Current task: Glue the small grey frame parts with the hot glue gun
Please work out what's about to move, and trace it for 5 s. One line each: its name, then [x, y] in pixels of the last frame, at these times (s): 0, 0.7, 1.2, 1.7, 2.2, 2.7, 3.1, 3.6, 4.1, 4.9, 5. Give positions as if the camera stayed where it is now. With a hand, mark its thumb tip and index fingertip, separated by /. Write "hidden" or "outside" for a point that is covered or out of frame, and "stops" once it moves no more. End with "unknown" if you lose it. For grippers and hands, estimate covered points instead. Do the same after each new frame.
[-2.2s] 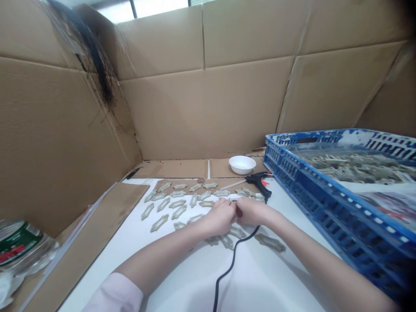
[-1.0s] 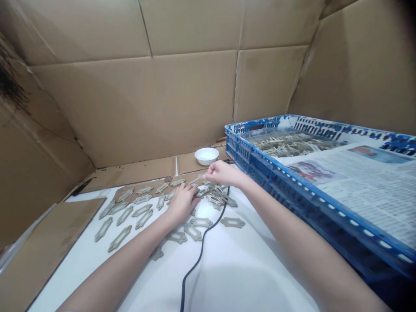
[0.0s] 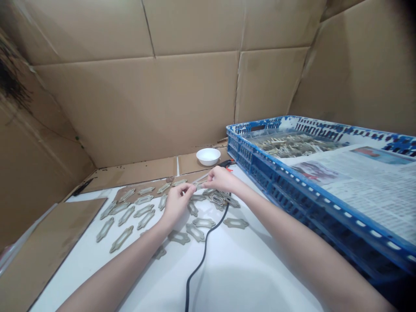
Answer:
small grey frame part: [199, 185] [200, 185] [196, 185] [123, 198] [113, 209] [104, 219] [97, 227] stops
left hand: [195, 187]/[198, 191] [196, 188]/[197, 191] [193, 186]/[192, 193] [121, 197]/[118, 202] unknown
right hand: [202, 187]/[212, 187] [203, 186]/[212, 185] [196, 187]/[207, 185] [199, 168]/[210, 176] [201, 163]/[211, 177] [198, 167]/[201, 177] [174, 203]/[179, 219] [180, 207]/[183, 226] [172, 214]/[176, 230] [208, 177]/[211, 183] [208, 179]/[210, 186]

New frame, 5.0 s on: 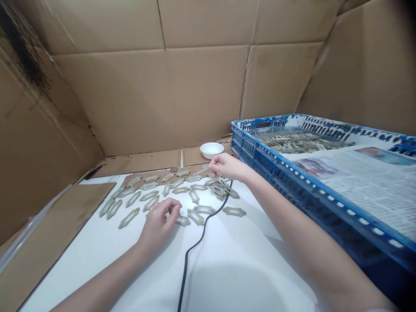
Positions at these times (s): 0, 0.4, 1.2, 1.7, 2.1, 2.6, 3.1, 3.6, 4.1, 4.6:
small grey frame part: hidden [210, 161] [210, 163] [203, 171] [201, 170] [202, 169] [201, 169] [191, 166] hidden hidden
left hand: [178, 206]/[179, 212] [202, 191]/[203, 196] [200, 181]/[201, 176] [201, 177]/[200, 171] [201, 176]/[198, 170] [201, 176]/[199, 171] [200, 176]/[196, 171] [193, 169]/[188, 166] [208, 177]/[209, 175] [196, 176]/[197, 172]
right hand: [210, 168]/[212, 175] [209, 161]/[211, 167] [215, 163]/[211, 161] [211, 167]/[209, 170] [210, 167]/[208, 168] [209, 165]/[210, 161] [206, 161]/[216, 163] [228, 146]/[231, 152] [233, 147]/[236, 146] [210, 159]/[211, 165]

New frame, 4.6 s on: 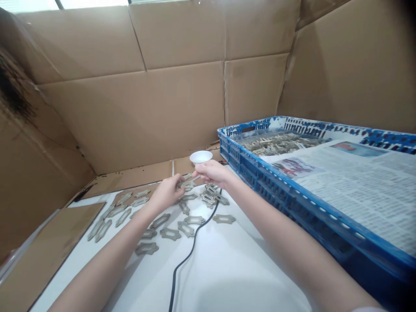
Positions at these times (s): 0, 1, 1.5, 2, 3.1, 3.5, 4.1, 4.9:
small grey frame part: [187, 181] [182, 187] [182, 188] [179, 184] hidden hidden hidden hidden
small grey frame part: hidden hidden hidden hidden hidden [197, 175] [180, 186] [182, 189]
left hand: [184, 188]/[185, 184] [182, 192]/[181, 187] [182, 192]/[181, 188] [179, 188]/[174, 185] [210, 172]/[211, 169] [202, 180]/[200, 177] [184, 191]/[184, 183] [184, 194]/[186, 184]
right hand: [195, 170]/[195, 177] [189, 187]/[189, 191] [187, 186]/[191, 184] [196, 167]/[202, 173] [198, 162]/[203, 170] [195, 166]/[203, 172] [188, 187]/[189, 192] [190, 187]/[194, 189]

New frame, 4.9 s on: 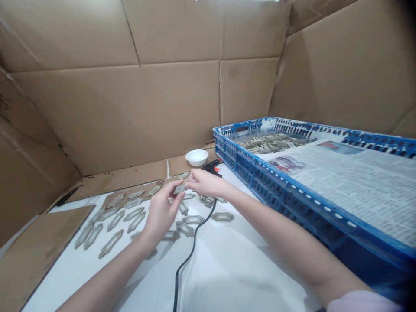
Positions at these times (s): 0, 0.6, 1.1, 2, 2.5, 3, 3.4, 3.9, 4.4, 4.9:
small grey frame part: hidden hidden hidden hidden [200, 172] [187, 183] [182, 177] [184, 179] [183, 181] [183, 183]
left hand: [184, 192]/[185, 182] [182, 188]/[182, 187] [179, 185]/[175, 185] [204, 184]/[210, 182] [201, 178]/[199, 180] [184, 185]/[179, 183] [179, 180]/[173, 178] [185, 186]/[180, 183] stops
right hand: [189, 185]/[193, 187] [181, 191]/[193, 189] [204, 152]/[202, 155] [209, 140]/[216, 151] [199, 155]/[197, 158] [194, 180]/[204, 186] [189, 178]/[192, 183] [191, 178]/[189, 176] [192, 180]/[190, 178] [189, 180]/[191, 178]

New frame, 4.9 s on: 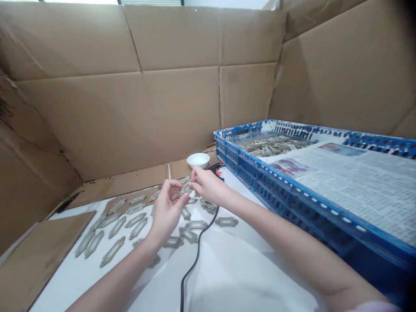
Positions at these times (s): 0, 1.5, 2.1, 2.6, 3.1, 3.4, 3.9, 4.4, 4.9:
small grey frame part: hidden hidden hidden [211, 194] [207, 203] [209, 206] [214, 215] [209, 220] [208, 221]
left hand: [189, 192]/[182, 188] [206, 207]/[205, 206] [203, 204]/[201, 203] [216, 198]/[211, 196] [208, 210]/[200, 209] [207, 214]/[203, 206] [214, 221]/[211, 218] [212, 223]/[209, 220] [205, 222]/[203, 221]
right hand: [192, 185]/[195, 183] [228, 194]/[223, 195] [229, 186]/[234, 189] [231, 193]/[225, 195] [224, 204]/[215, 202] [220, 207]/[220, 210] [220, 211]/[215, 211] [218, 226]/[213, 222] [219, 219]/[214, 218]

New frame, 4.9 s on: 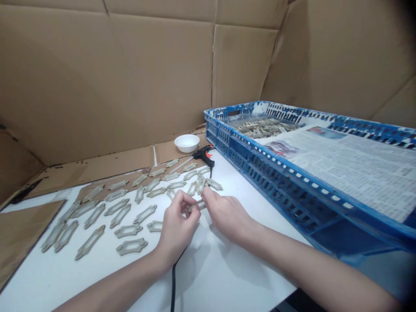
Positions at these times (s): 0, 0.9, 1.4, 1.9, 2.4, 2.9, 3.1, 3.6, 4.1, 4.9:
small grey frame part: [198, 205] [162, 199] [172, 200] hidden hidden hidden hidden hidden hidden hidden
small grey frame part: hidden [193, 188] [193, 188] [193, 188] [199, 184] [205, 181] [199, 177] [206, 185] [208, 188] [198, 184]
left hand: [195, 206]/[192, 205] [160, 197]/[160, 201] [170, 196]/[172, 200] [186, 196]/[185, 198] [210, 192]/[208, 189] [202, 186]/[198, 184] [199, 183]/[196, 180] [206, 191]/[206, 184] [209, 195]/[212, 189] [196, 185]/[193, 184]
right hand: [209, 203]/[204, 201] [215, 179]/[218, 187] [216, 174]/[209, 183] [224, 178]/[212, 179] [223, 177]/[217, 174] [225, 172]/[218, 172] [229, 171]/[223, 169] [213, 184]/[218, 185] [212, 187]/[217, 188] [237, 195]/[237, 189]

